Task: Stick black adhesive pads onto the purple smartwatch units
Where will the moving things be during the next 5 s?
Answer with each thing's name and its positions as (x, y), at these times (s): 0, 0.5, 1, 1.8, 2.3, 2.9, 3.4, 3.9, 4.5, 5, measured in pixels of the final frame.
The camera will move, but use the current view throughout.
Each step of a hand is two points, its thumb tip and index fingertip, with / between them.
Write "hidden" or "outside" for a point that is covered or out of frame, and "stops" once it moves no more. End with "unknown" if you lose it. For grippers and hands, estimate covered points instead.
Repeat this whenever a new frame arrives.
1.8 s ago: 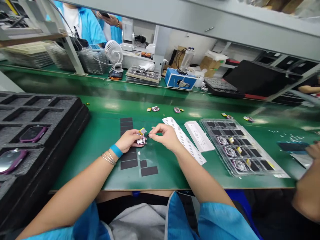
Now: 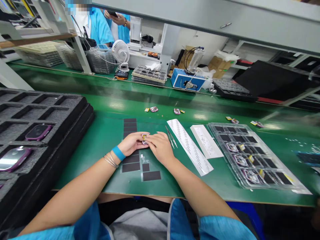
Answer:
purple smartwatch unit: (145, 139) (147, 138) (143, 136) outside outside outside hidden hidden hidden hidden
purple smartwatch unit: (154, 109) (154, 109) (154, 109) (154, 109) (154, 109) (144, 106) (147, 139) stops
left hand: (147, 139)/(150, 134) (151, 140)/(152, 135) (147, 135)/(149, 128) outside outside (107, 153)/(112, 145) (147, 141)/(150, 131) (148, 148)/(149, 133) (149, 145)/(149, 131) (148, 144)/(148, 133)
right hand: (148, 141)/(143, 141) (147, 143)/(147, 129) (149, 140)/(152, 125) (152, 136)/(154, 128) (153, 116)/(152, 111) (144, 113)/(142, 100) (152, 143)/(151, 134) (148, 144)/(148, 142) (149, 143)/(149, 143) (203, 125)/(201, 128)

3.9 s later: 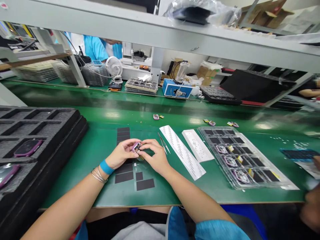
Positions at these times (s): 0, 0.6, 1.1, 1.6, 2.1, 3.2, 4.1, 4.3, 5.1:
purple smartwatch unit: (135, 147) (136, 146) (137, 147) (137, 147) (135, 143) (139, 155) (133, 168) (132, 168) (133, 152)
small black adhesive pad: (141, 176) (141, 176) (141, 176) (141, 176) (141, 176) (141, 176) hidden hidden (138, 148)
left hand: (139, 156)/(140, 141) (140, 153)/(140, 139) (139, 152)/(139, 141) (138, 154)/(138, 141) (137, 150)/(136, 138) (143, 153)/(142, 149) (138, 165)/(142, 162) (138, 164)/(142, 161) (138, 147)/(138, 144)
right hand: (139, 152)/(139, 150) (140, 151)/(140, 151) (191, 130)/(189, 133) (143, 148)/(143, 148) (139, 151)/(140, 145) (141, 147)/(138, 146) (142, 172)/(140, 173) (142, 172)/(140, 174) (138, 148)/(142, 148)

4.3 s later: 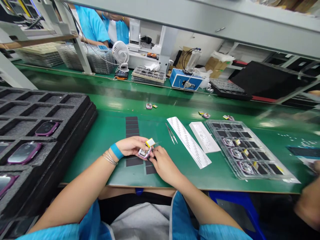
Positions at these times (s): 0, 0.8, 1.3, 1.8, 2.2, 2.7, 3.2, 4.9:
purple smartwatch unit: (144, 153) (143, 139) (143, 142) (143, 141) (147, 140) (145, 136) (146, 134) (11, 128)
left hand: (150, 150)/(153, 148) (149, 134)/(148, 132) (151, 137)/(150, 138) (150, 137)/(149, 136) (150, 140)/(152, 136) (144, 135)/(149, 130) (149, 134)/(151, 131) (30, 125)/(23, 126)
right hand: (152, 158)/(149, 159) (149, 136)/(152, 136) (148, 140)/(151, 137) (147, 140)/(149, 136) (152, 131)/(151, 132) (148, 137)/(145, 140) (146, 140)/(145, 129) (140, 115)/(139, 112)

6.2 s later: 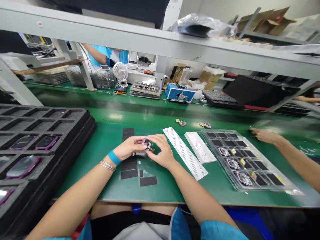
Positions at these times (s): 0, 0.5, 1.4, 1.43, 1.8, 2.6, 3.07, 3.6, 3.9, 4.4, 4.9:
purple smartwatch unit: (146, 143) (140, 148) (140, 144) (141, 145) (142, 146) (143, 147) (144, 150) (144, 151) (139, 143) (145, 155) (141, 151)
left hand: (148, 147)/(151, 139) (144, 154)/(144, 142) (144, 149)/(143, 139) (144, 149)/(143, 139) (144, 151)/(144, 140) (145, 153)/(144, 141) (146, 153)/(147, 144) (146, 154)/(147, 146) (142, 145)/(140, 137) (146, 153)/(148, 147) (144, 148)/(144, 145)
right hand: (147, 149)/(146, 138) (145, 150)/(145, 150) (183, 130)/(181, 131) (188, 131)/(187, 132) (162, 138)/(161, 137) (149, 147)/(146, 149) (148, 146)/(147, 147) (146, 149)/(146, 141) (146, 151)/(145, 145) (148, 147)/(145, 142) (150, 147)/(149, 148)

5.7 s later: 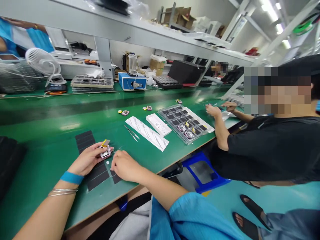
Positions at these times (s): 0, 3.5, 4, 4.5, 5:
small black adhesive pad: hidden (121, 128) (121, 128) (117, 130) (104, 149)
right hand: (111, 167)/(112, 171) (122, 129)/(120, 123) (121, 130)/(119, 123) (117, 132)/(117, 125) (108, 150)/(106, 143)

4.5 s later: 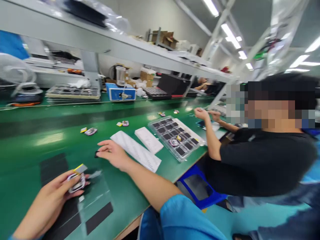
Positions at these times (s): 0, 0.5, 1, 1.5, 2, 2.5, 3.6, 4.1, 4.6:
small black adhesive pad: (97, 154) (79, 182) (77, 185) hidden hidden hidden hidden hidden hidden
left hand: (84, 174)/(84, 170) (83, 176)/(84, 174) (83, 177)/(83, 176) (80, 177)/(81, 173) (82, 181)/(84, 173) (79, 177)/(83, 167) unknown
right hand: (97, 156)/(97, 146) (82, 183)/(79, 173) (81, 185)/(80, 175) (80, 177)/(85, 167) (81, 177)/(80, 178) (80, 183)/(77, 171) (81, 167)/(87, 158) (82, 168)/(89, 158) (63, 155)/(60, 155)

